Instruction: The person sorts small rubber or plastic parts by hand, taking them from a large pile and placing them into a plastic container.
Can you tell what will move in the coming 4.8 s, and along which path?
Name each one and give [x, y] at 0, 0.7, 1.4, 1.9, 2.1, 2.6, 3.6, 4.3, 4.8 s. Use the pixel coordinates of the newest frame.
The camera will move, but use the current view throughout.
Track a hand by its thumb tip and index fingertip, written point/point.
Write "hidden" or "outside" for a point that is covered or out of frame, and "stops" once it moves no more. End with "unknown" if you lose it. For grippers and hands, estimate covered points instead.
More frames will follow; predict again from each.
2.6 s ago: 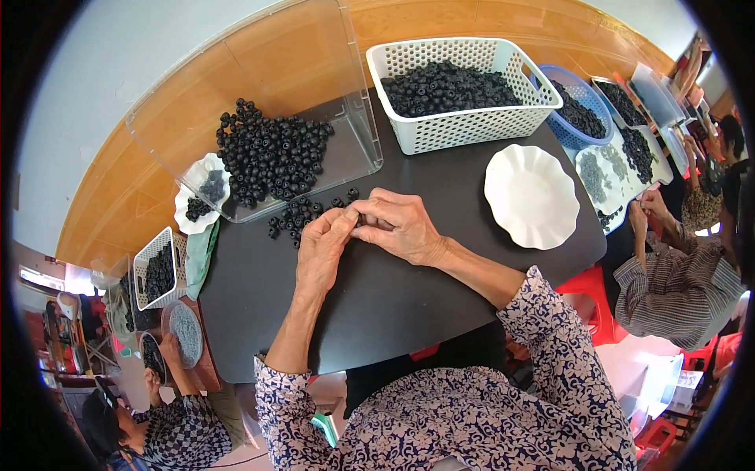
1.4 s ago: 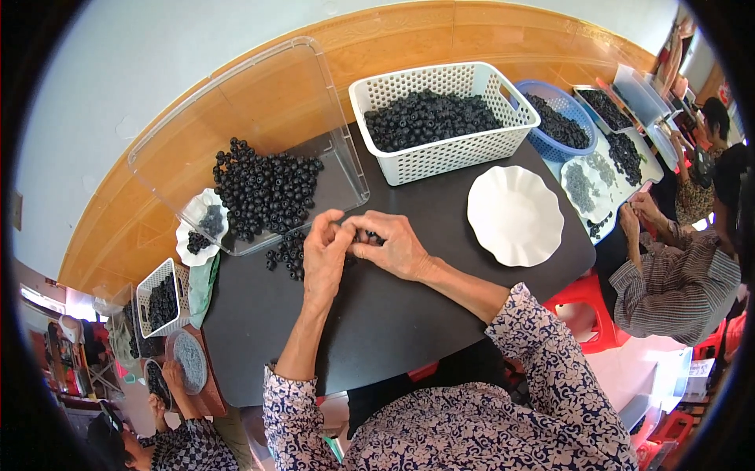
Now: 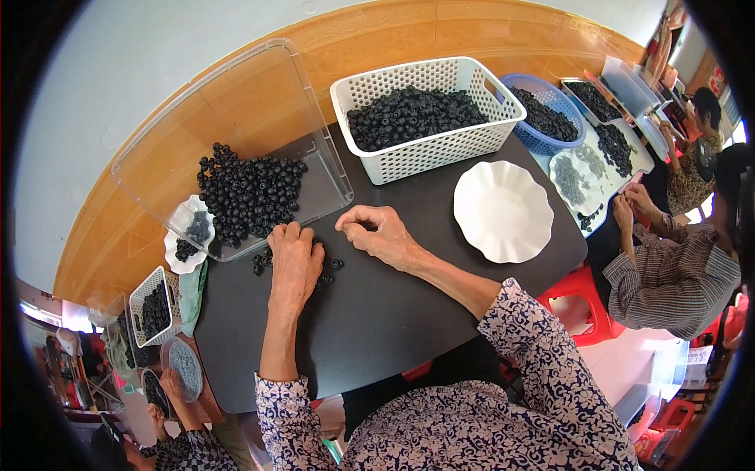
handful of small black round parts: [367, 226] [366, 228] [361, 233] [361, 239] [361, 240] [361, 240] [364, 219] [351, 251] [350, 249]
left hand: [317, 248]/[311, 237] [314, 237]/[310, 233] [322, 228]/[332, 232] [329, 230]/[338, 241] [330, 231]/[338, 241] [330, 232]/[335, 243] [336, 270]/[332, 255] [325, 249]/[337, 247] [328, 245]/[334, 248]
right hand: [346, 229]/[340, 230] [346, 232]/[339, 233] [340, 241]/[334, 232] [337, 251]/[327, 232] [338, 251]/[330, 233] [337, 250]/[329, 233] [342, 224]/[337, 222] [337, 261]/[327, 243] [334, 261]/[325, 245]

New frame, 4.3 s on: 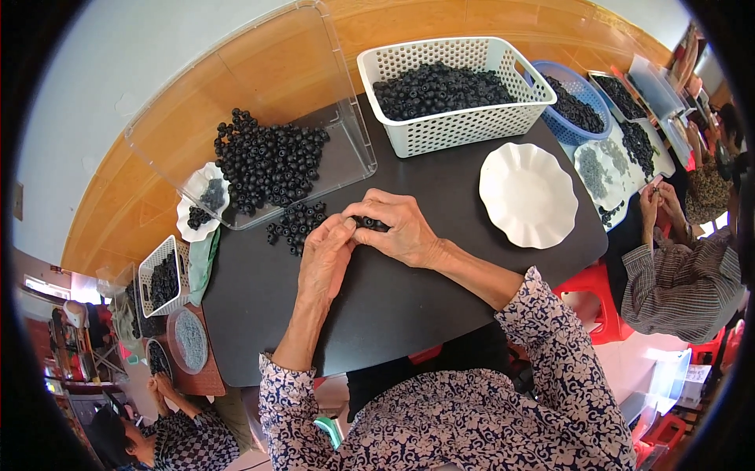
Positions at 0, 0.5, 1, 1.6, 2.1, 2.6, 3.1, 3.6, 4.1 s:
handful of small black round parts: [372, 224] [371, 221] [385, 227] [394, 235] [420, 153] hidden hidden hidden hidden
handful of small black round parts: hidden hidden hidden hidden hidden hidden hidden [403, 196] [391, 214]
left hand: [345, 220]/[357, 219] [349, 216]/[354, 219] [352, 214]/[365, 220] [367, 224]/[383, 230] [375, 245]/[391, 244] [363, 228]/[364, 225] [337, 221]/[337, 213] [367, 228]/[364, 212] [365, 209]/[371, 198]
right hand: [356, 234]/[348, 214] [354, 233]/[345, 216] [368, 234]/[365, 218] [378, 240]/[374, 222] [398, 157]/[398, 139] [383, 174]/[382, 169] [373, 205]/[369, 204] [381, 191]/[375, 192] [373, 216]/[360, 204]

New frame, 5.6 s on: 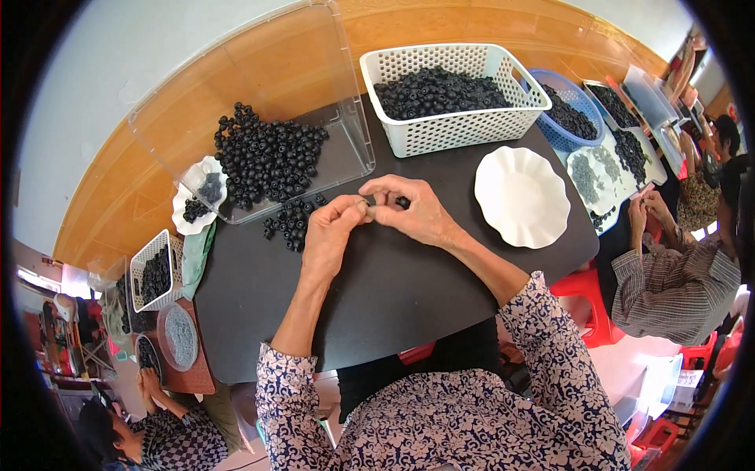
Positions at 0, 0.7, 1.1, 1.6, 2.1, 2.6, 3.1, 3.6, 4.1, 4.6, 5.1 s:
handful of small black round parts: [401, 203] [381, 221] [387, 211] [393, 204] [399, 198] hidden hidden hidden hidden hidden hidden
left hand: [363, 206]/[369, 205] [362, 211]/[360, 194] [328, 225]/[328, 213] [339, 227]/[341, 210] [352, 221]/[347, 207] [361, 223]/[357, 204] [366, 228]/[365, 207] [329, 239]/[328, 218] [349, 236]/[346, 219] [360, 240]/[359, 218] [356, 237]/[354, 218]
right hand: [374, 209]/[365, 190] [361, 237]/[360, 221] [362, 224]/[364, 214] [374, 201]/[367, 204] [371, 199]/[368, 206] [366, 207]/[359, 217] [366, 212]/[361, 222] [371, 204]/[361, 208] [366, 211]/[357, 216] [359, 215]/[361, 231] [361, 222]/[360, 232]

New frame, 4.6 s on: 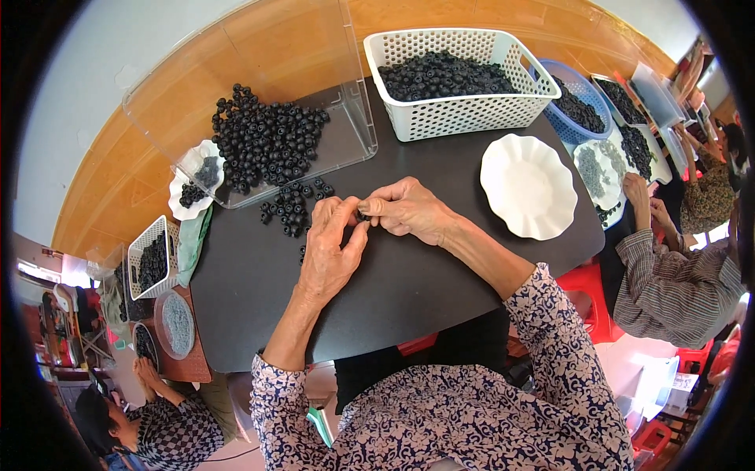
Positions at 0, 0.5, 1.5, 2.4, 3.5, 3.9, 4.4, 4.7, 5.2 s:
handful of small black round parts: hidden hidden [387, 192] [404, 205] hidden hidden [375, 218] [382, 206] [390, 225]
small black round part: hidden hidden hidden hidden hidden [329, 224] [358, 215] hidden hidden
left hand: [361, 226]/[360, 203] [357, 223]/[355, 203] [345, 203]/[353, 205] [329, 252]/[330, 233] [309, 241]/[308, 224] [329, 241]/[327, 223] [346, 210]/[345, 196] [305, 218]/[303, 204] [314, 248]/[310, 235]
right hand: [360, 200]/[362, 217] [363, 208]/[361, 218] [369, 203]/[359, 197] [379, 176]/[374, 182] [368, 195]/[364, 209] [364, 212]/[350, 210] [356, 227]/[352, 207] [368, 210]/[366, 199] [367, 209]/[357, 214]

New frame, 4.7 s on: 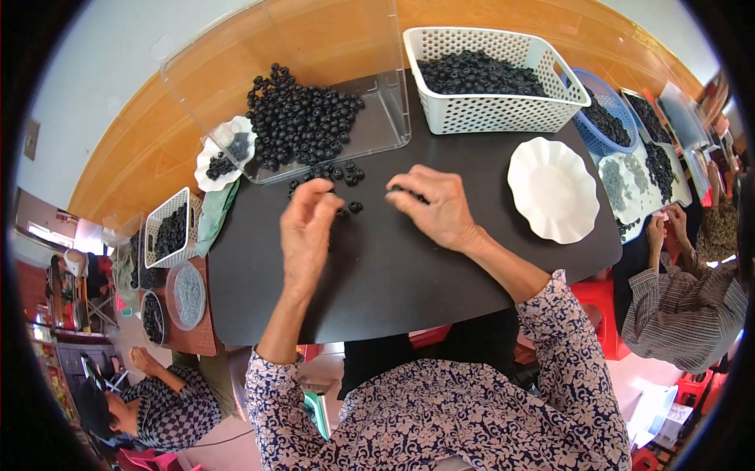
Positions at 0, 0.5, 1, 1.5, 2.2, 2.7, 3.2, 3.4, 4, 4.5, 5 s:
handful of small black round parts: [408, 194] [415, 214] [410, 213] [404, 212] [400, 206] [401, 206] [403, 206] [403, 206] [409, 201] [403, 210] [403, 193]
small black round part: hidden hidden [309, 256] [309, 256] hidden hidden hidden hidden [368, 244] hidden hidden
left hand: [331, 199]/[331, 185] [337, 231]/[334, 218] [376, 218]/[377, 194] [376, 223]/[375, 201] [335, 232]/[330, 213] [318, 243]/[311, 232] [343, 231]/[343, 219] [356, 212]/[362, 202] [371, 255]/[366, 240] [373, 194]/[385, 212] [360, 191]/[380, 215]
right hand: [394, 198]/[393, 186] [394, 196]/[383, 200] [380, 198]/[378, 209] [387, 188]/[381, 211] [387, 212]/[378, 213] [386, 194]/[379, 202] [385, 209]/[373, 208] [378, 213]/[368, 210] [381, 208]/[376, 206] [381, 222]/[377, 199] [388, 199]/[390, 186]

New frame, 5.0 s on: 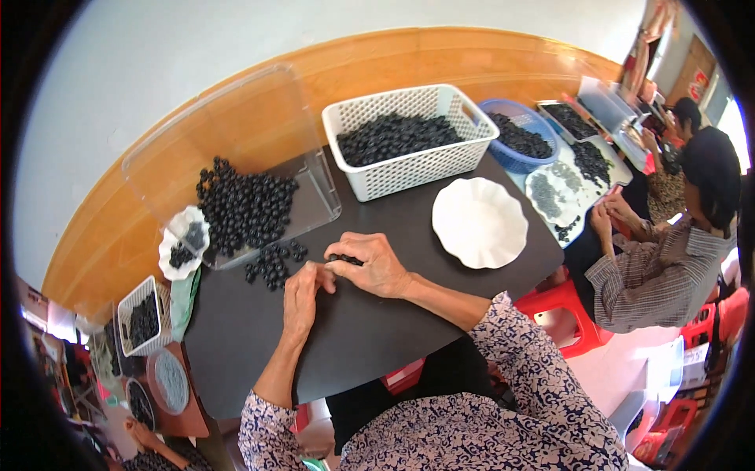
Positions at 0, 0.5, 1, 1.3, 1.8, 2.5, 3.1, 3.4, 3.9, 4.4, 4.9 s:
handful of small black round parts: hidden hidden [303, 251] [311, 254] [316, 256] [309, 258] [319, 263] [325, 266] hidden hidden hidden
left hand: [308, 263]/[330, 281] [332, 272]/[341, 285] [349, 291]/[357, 298] [322, 274]/[328, 277] [271, 253]/[279, 254] [283, 254]/[286, 255] [309, 267]/[301, 243] [302, 263]/[301, 249] [312, 255]/[304, 245] [325, 250]/[328, 251] [323, 252]/[327, 260]
right hand: [332, 266]/[332, 255] [384, 126]/[391, 104] [310, 253]/[303, 244] [315, 259]/[315, 250] [316, 264]/[311, 251] [305, 266]/[304, 252] [315, 285]/[301, 273] [323, 274]/[318, 268] [336, 240]/[330, 244] [329, 263]/[316, 242] [329, 262]/[318, 245]

